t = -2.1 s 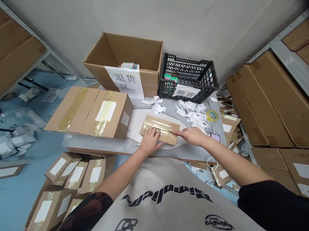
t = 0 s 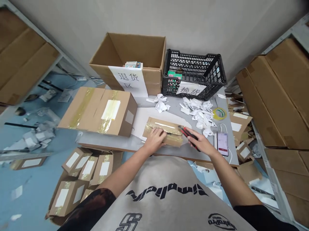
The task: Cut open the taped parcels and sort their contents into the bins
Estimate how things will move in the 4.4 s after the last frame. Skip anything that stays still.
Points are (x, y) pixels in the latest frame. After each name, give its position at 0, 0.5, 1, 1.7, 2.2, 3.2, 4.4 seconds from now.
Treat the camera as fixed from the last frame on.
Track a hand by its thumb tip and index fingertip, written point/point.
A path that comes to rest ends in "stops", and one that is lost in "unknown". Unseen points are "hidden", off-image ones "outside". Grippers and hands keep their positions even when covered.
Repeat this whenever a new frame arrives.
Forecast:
small cardboard parcel: (163, 132) (161, 133) (161, 121) (159, 129) (159, 130) hidden (162, 130)
red and black utility knife: (188, 135) (153, 124) (177, 131) (183, 135) (175, 132) (171, 133) (181, 133)
left hand: (164, 144)/(167, 135) (163, 139)/(167, 132) (160, 131)/(156, 117) (164, 141)/(169, 122) (164, 140)/(169, 122) unknown
right hand: (188, 136)/(185, 127) (165, 126)/(160, 115) (178, 129)/(184, 118) (186, 138)/(178, 131) (185, 137)/(175, 130) (183, 136)/(175, 133) (184, 135)/(186, 129)

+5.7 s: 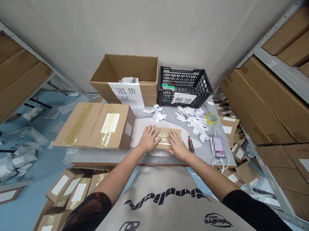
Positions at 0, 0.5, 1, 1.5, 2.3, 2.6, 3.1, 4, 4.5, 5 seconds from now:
left hand: (161, 139)/(160, 129) (161, 139)/(158, 129) (150, 150)/(158, 130) (152, 150)/(163, 134) (162, 150)/(161, 131) (158, 150)/(161, 127) (158, 150)/(159, 134) (153, 152)/(155, 130) (154, 151)/(156, 129) (157, 141)/(161, 132)
right hand: (168, 150)/(167, 136) (170, 156)/(167, 149) (170, 155)/(171, 139) (173, 137)/(171, 129) (172, 145)/(169, 126) (173, 152)/(167, 129) (173, 151)/(168, 136) (181, 155)/(171, 133) (176, 153)/(172, 130) (166, 144)/(165, 133)

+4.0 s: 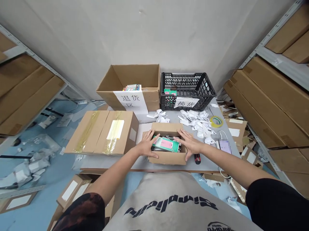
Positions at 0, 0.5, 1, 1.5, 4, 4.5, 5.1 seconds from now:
small cardboard parcel: (167, 145) (167, 143) (162, 122) stops
green product box: (166, 145) (166, 145) (166, 144) (167, 145) (143, 118) (169, 132) (169, 131)
left hand: (157, 157)/(159, 135) (158, 157)/(159, 134) (161, 146)/(164, 137) (158, 148)/(163, 141) (141, 133)/(133, 124) (162, 146)/(162, 131) (168, 141)/(167, 132)
right hand: (186, 160)/(175, 138) (180, 158)/(175, 135) (170, 149)/(169, 138) (171, 154)/(167, 139) unknown

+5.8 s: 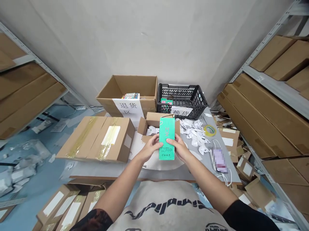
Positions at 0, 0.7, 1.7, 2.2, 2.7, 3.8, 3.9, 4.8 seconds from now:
green product box: (167, 137) (161, 140) (165, 146) (158, 157) (159, 153) (147, 159) (143, 159) (140, 155)
pink bottle with metal lid: hidden hidden hidden hidden hidden (181, 159) (175, 161) (164, 152)
left hand: (164, 143)/(165, 136) (165, 149)/(159, 139) (166, 156)/(160, 142) (158, 158)/(160, 153) (153, 156)/(160, 148) (143, 164)/(141, 154) (144, 163)/(138, 154) (166, 166)/(160, 145)
right hand: (167, 140)/(167, 134) (165, 145)/(166, 137) (173, 154)/(177, 146) (176, 165)/(172, 163) (171, 162)/(170, 152) (185, 158)/(187, 141) (178, 162)/(181, 145) (166, 152)/(169, 139)

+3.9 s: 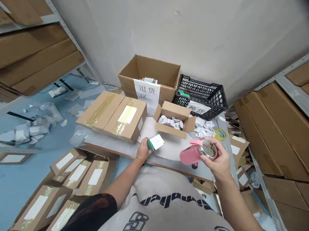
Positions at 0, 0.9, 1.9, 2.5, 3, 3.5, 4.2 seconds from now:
pink bottle with metal lid: (197, 153) (184, 142) (180, 146) (181, 142) (181, 138) (184, 138) (183, 142)
left hand: (153, 148)/(149, 138) (182, 155)/(181, 134) (183, 148)/(179, 139) (179, 145)/(181, 137) (180, 139)/(177, 135) (184, 144)/(181, 135) (181, 144)/(179, 135)
right hand: (200, 154)/(205, 140) (187, 142)/(191, 130) (184, 143)/(185, 136) (189, 141)/(186, 139) (177, 149)/(182, 134) (182, 149)/(185, 137) (181, 152)/(190, 139)

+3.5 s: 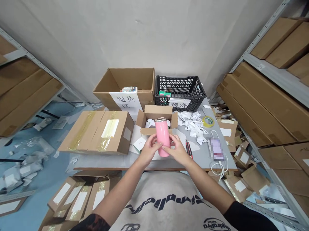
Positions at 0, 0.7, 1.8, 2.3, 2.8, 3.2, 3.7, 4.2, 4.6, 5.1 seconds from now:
pink bottle with metal lid: (163, 137) (162, 140) (163, 135) (160, 136) (159, 141) (162, 146) (166, 148) (167, 146) (165, 144) (161, 147)
left hand: (162, 143)/(161, 135) (159, 144)/(158, 135) (160, 139)/(159, 131) (157, 139)/(159, 132) (155, 142)/(158, 135) (158, 150)/(158, 139) (165, 153)/(163, 138) (164, 148)/(164, 138) (145, 145)/(146, 140) (143, 150)/(142, 141)
right hand: (162, 148)/(164, 135) (162, 151)/(169, 136) (161, 147)/(167, 130) (160, 145)/(162, 131) (162, 147)/(161, 139) (167, 146)/(169, 143) (166, 149)/(172, 142) (166, 144)/(168, 136) (164, 145)/(168, 136) (161, 152)/(162, 139)

